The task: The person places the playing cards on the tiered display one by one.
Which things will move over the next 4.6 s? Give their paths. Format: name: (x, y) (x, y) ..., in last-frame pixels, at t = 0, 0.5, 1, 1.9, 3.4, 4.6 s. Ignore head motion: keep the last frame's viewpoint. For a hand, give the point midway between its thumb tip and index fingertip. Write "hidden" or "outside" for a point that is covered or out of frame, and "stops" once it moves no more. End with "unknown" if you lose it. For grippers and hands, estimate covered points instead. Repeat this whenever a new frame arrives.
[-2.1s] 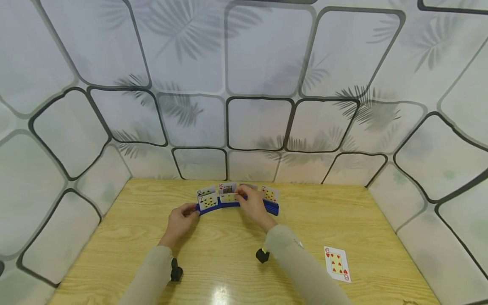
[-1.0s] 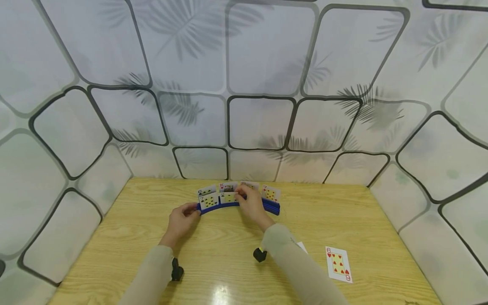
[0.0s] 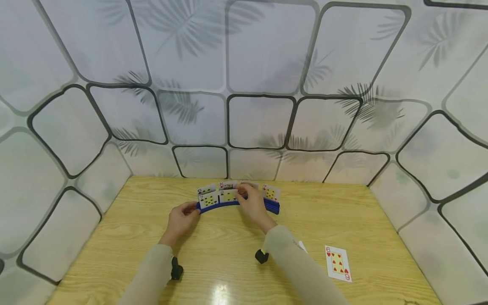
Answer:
queen of diamonds card: (301, 246) (301, 246) (301, 246) (301, 246) (298, 259) (295, 257)
right hand: (235, 191) (240, 194) (259, 203) (288, 224) (297, 252) (296, 252)

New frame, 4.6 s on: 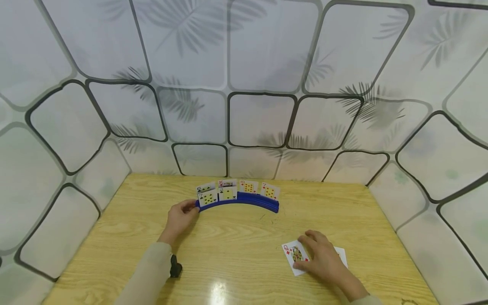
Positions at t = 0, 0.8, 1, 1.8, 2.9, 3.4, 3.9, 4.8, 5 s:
queen of diamonds card: (297, 257) (298, 256) (297, 256) (280, 235) (260, 206) (255, 202) (251, 197) stops
right hand: (295, 251) (296, 250) (296, 244) (285, 225) (265, 203) (260, 198) (258, 195) (254, 194) (253, 194)

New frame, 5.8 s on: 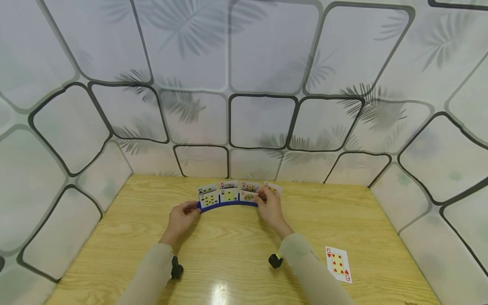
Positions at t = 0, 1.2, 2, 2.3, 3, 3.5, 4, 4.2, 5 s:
right hand: (254, 196) (255, 195) (270, 201) (285, 208) (320, 227) (339, 243) (341, 258) stops

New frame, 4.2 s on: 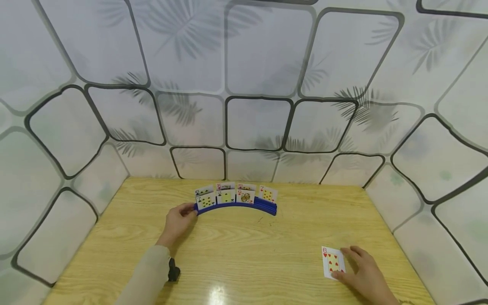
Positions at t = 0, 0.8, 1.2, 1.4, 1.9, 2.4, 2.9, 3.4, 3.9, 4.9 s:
eight of hearts card: (333, 263) (333, 263) (332, 263) (332, 263) (334, 264) (333, 257) (316, 240) (302, 227) (290, 220) (272, 206)
right hand: (336, 260) (335, 260) (335, 259) (335, 260) (336, 261) (341, 247) (322, 233) (307, 221) (295, 215) (279, 203)

